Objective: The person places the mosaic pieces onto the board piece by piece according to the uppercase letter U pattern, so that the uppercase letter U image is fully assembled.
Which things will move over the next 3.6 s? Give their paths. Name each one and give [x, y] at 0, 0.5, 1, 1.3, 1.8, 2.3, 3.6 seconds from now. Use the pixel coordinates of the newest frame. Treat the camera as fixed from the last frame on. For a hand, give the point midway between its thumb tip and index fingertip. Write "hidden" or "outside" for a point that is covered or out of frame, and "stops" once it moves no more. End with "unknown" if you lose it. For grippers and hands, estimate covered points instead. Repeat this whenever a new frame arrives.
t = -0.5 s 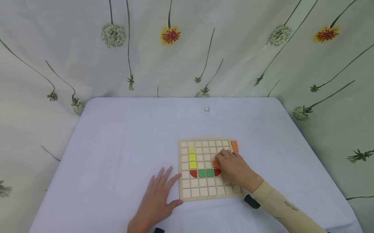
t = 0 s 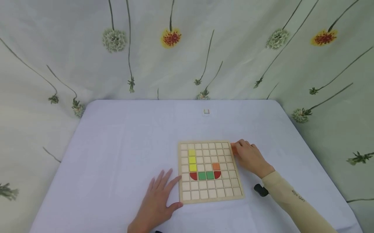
orange square tile: [235, 151] [235, 151] [235, 151] [224, 151] [215, 159] stops
right hand: [227, 150] [228, 151] [229, 151] [217, 154] [207, 160] [207, 159] [226, 147]

